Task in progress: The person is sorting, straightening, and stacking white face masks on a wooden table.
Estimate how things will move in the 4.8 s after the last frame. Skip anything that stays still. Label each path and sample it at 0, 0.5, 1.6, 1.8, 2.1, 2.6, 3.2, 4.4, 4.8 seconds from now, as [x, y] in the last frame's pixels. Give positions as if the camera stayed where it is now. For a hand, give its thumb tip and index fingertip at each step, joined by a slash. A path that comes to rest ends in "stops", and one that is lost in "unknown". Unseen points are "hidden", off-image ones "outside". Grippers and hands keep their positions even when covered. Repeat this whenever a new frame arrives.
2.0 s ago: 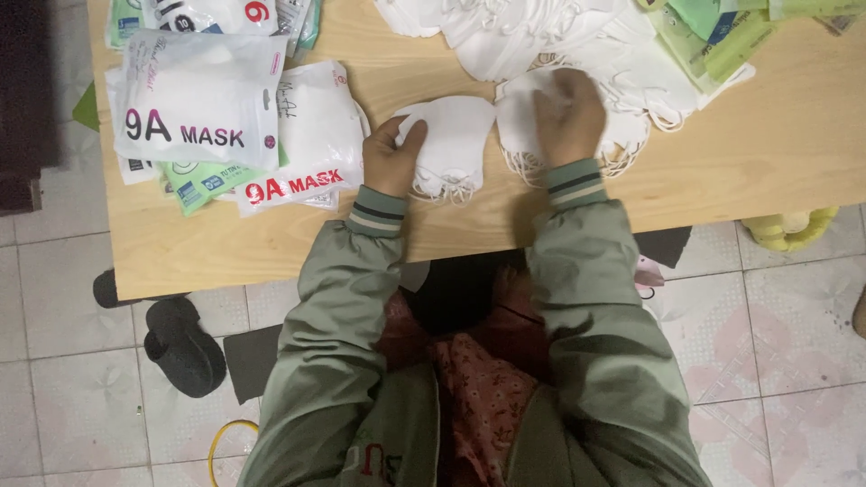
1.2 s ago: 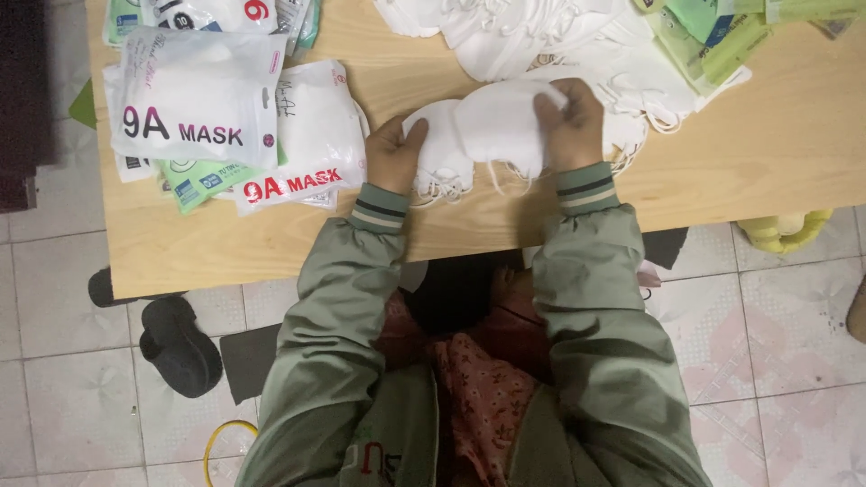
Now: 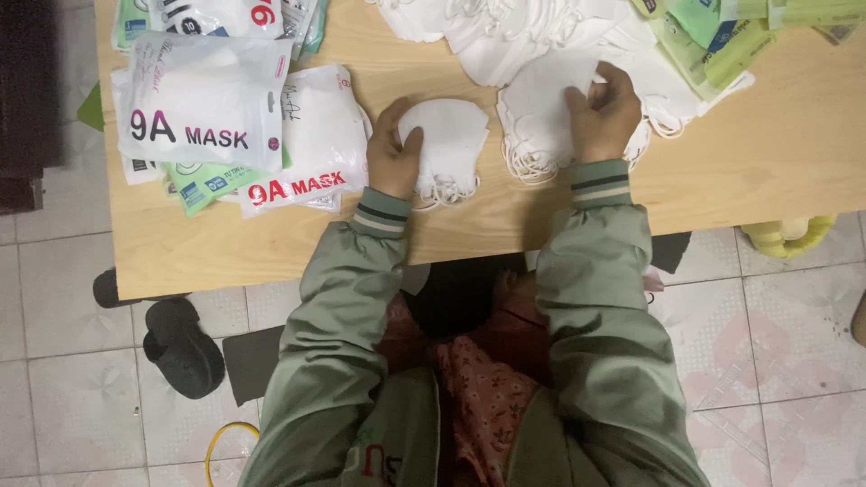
white face mask: [552, 92] [459, 132] [451, 142] hidden hidden hidden hidden hidden hidden
white face mask: hidden [557, 113] [546, 111] [542, 100] [473, 133] [456, 138] hidden hidden hidden
white face mask: hidden hidden hidden hidden hidden [534, 108] [545, 85] [445, 132] hidden
left hand: [414, 130]/[407, 98] [417, 117]/[415, 103] [416, 139]/[427, 118] [418, 133]/[427, 119] [431, 120]/[429, 119] [410, 120]/[414, 118] [404, 122]/[399, 114] [405, 113]/[412, 103] [400, 115]/[404, 100]
right hand: [571, 92]/[597, 72] [475, 125]/[484, 124] [600, 93]/[597, 83] [592, 86]/[592, 86] [517, 110]/[518, 105] [507, 138]/[543, 96] [553, 107]/[562, 81] [495, 119]/[505, 118] [568, 120]/[594, 100]

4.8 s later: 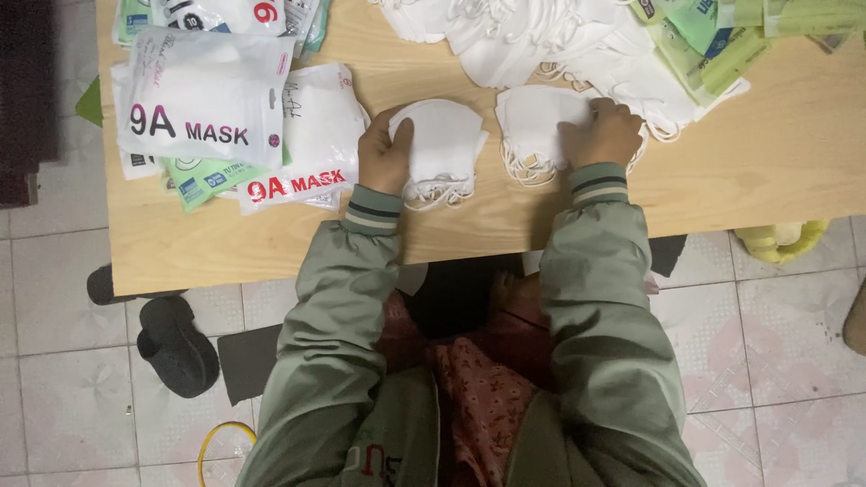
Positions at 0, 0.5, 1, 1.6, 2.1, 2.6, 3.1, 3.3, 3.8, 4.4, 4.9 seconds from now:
white face mask: [544, 122] [525, 118] [449, 147] hidden hidden hidden hidden hidden hidden hidden hidden
white face mask: hidden hidden [532, 120] [550, 106] [459, 152] [449, 148] hidden hidden hidden hidden hidden
white face mask: hidden hidden hidden hidden [554, 115] [539, 120] [547, 109] [556, 108] [464, 143] [463, 143] [480, 131]
left hand: [403, 116]/[407, 102] [410, 122]/[418, 112] [416, 121]/[419, 114] [413, 123]/[418, 114] [425, 122]/[437, 117] [415, 126]/[426, 111] [411, 128]/[424, 115] [408, 130]/[423, 118] [418, 112]/[427, 114] [417, 121]/[426, 129] [409, 121]/[415, 122]
right hand: [569, 125]/[595, 106] [563, 99]/[567, 96] [527, 112]/[545, 94] [589, 96]/[594, 92] [487, 127]/[488, 123] [554, 117]/[577, 90] [575, 108]/[586, 100] [576, 102]/[589, 96] [491, 124]/[502, 100] [499, 116]/[502, 91] [533, 98]/[527, 92]

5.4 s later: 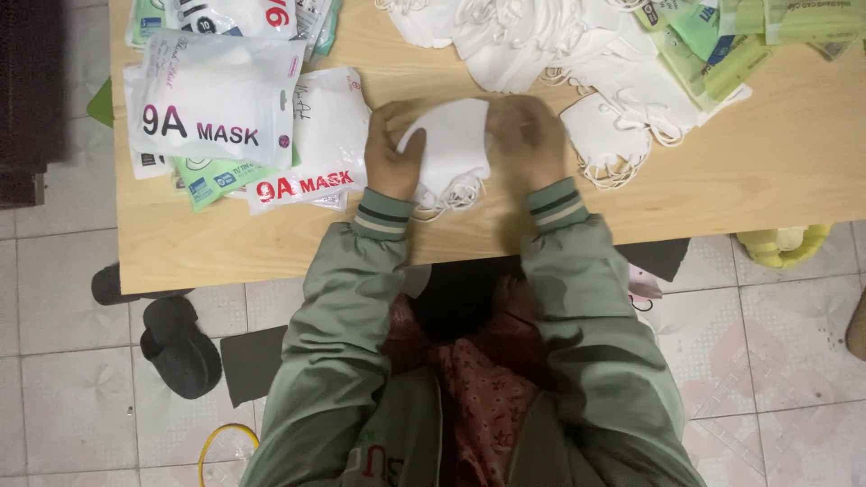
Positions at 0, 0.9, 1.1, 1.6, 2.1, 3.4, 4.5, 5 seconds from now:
white face mask: hidden hidden [601, 131] [589, 124] [462, 151] hidden hidden hidden
white face mask: hidden hidden hidden hidden [600, 132] [458, 136] [444, 145] hidden
white face mask: hidden hidden hidden hidden hidden [578, 136] [568, 130] [527, 122]
left hand: [416, 128]/[402, 102] [435, 122]/[436, 120] [436, 136]/[435, 124] [428, 136]/[429, 113] [450, 125]/[442, 126] [424, 125]/[427, 121] [410, 137]/[410, 109] [409, 143]/[420, 130]
right hand: [512, 111]/[506, 102] [476, 152]/[474, 139] [449, 167]/[447, 153] [578, 144]/[583, 130] [469, 157]/[469, 144] [495, 141]/[495, 125] [548, 146]/[562, 132] [522, 137]/[526, 124]

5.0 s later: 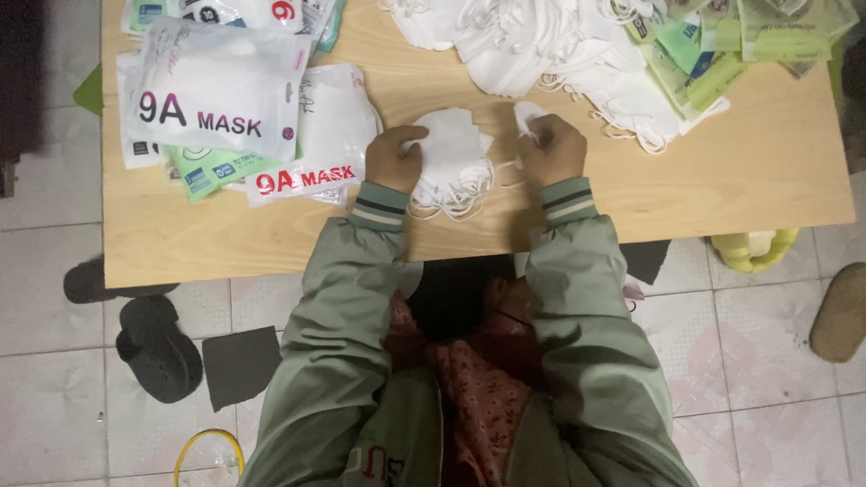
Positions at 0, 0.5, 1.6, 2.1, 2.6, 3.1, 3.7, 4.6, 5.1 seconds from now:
stack of white face masks: [449, 160] [360, 172] [541, 139] [564, 140] stops
small stack of white face masks: hidden hidden [447, 128] [463, 147] [450, 152] stops
white face mask: [530, 124] [425, 137] hidden hidden hidden hidden hidden hidden hidden
white face mask: hidden hidden hidden [566, 124] [568, 126] [584, 122] [483, 146] [461, 145] [454, 142]
left hand: [415, 141]/[426, 128] [406, 126]/[407, 119] [415, 117]/[428, 121] [441, 130]/[451, 125] [427, 128]/[434, 125] [427, 123]/[432, 118] [429, 124]/[442, 119] [427, 120]/[441, 121] [426, 126]/[435, 120]
right hand: [526, 138]/[529, 127] [432, 152]/[421, 139] [549, 159]/[563, 121] [564, 132]/[598, 93] [573, 135]/[597, 103] [592, 112]/[608, 80] [480, 134]/[483, 123] [465, 130]/[472, 124] [578, 115]/[601, 89]

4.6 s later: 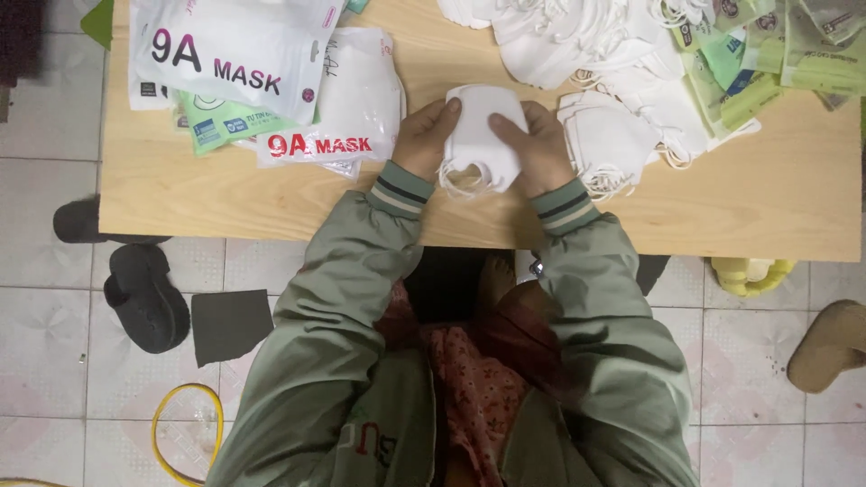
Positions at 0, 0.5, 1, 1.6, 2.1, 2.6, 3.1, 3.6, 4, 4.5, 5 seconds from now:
white face mask: hidden hidden [603, 132] [606, 133] [589, 109] [492, 132] [493, 128] hidden hidden hidden hidden
white face mask: hidden hidden hidden hidden hidden hidden [598, 130] [594, 130] [534, 133] [491, 133] [489, 124]
left hand: [454, 99]/[467, 101] [451, 105]/[461, 100] [454, 104]/[464, 99] [455, 103]/[466, 98] [455, 106]/[466, 101] [465, 109]/[469, 105] [460, 107]/[467, 100] [460, 107]/[466, 100] [462, 112]/[460, 122] [475, 114]/[479, 107] [457, 106]/[463, 98]
right hand: [491, 115]/[499, 109] [606, 115]/[635, 91] [613, 137]/[663, 117] [616, 137]/[659, 112] [623, 97]/[630, 94] [520, 114]/[525, 110] [604, 138]/[646, 119] [615, 128]/[628, 115] [541, 135]/[547, 91] [500, 132]/[506, 97] [589, 109]/[585, 106]

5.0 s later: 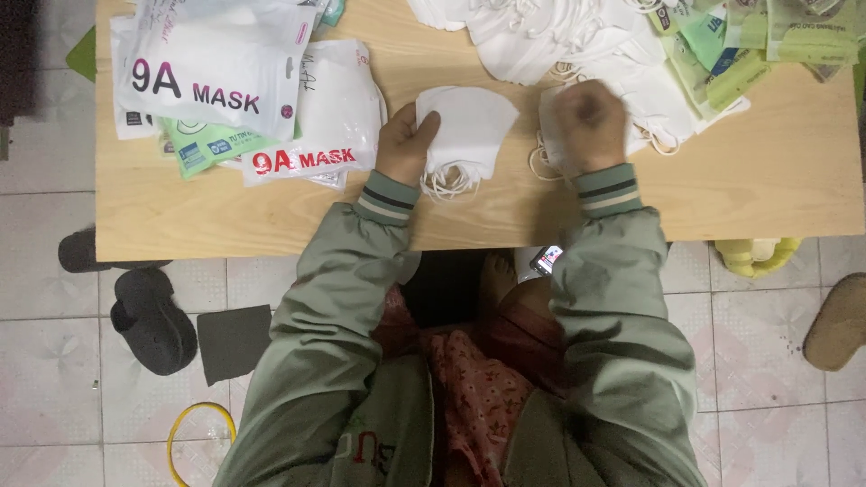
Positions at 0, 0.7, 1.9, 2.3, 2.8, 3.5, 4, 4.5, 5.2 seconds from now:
small stack of white face masks: [464, 133] [465, 136] [473, 146] [463, 149] [469, 135] [453, 142] [459, 138] [454, 124] [456, 149]
white face mask: hidden [583, 125] [478, 137] hidden hidden hidden hidden hidden hidden
white face mask: hidden hidden [569, 119] [572, 118] [474, 120] [457, 132] hidden hidden hidden
white face mask: hidden hidden hidden hidden hidden hidden [568, 120] [564, 119] [468, 138]
left hand: [434, 109]/[439, 101] [438, 117]/[446, 105] [445, 128]/[459, 108] [445, 122]/[448, 113] [454, 101]/[439, 106] [434, 119]/[436, 119] [438, 113]/[441, 108] [432, 93]/[438, 82] [433, 113]/[437, 137]
right hand: [566, 102]/[562, 99] [614, 120]/[634, 88] [579, 126]/[614, 105] [601, 99]/[612, 92] [498, 97]/[506, 90] [576, 102]/[584, 92] [585, 118]/[595, 102] [611, 114]/[591, 110] [496, 109]/[495, 110]

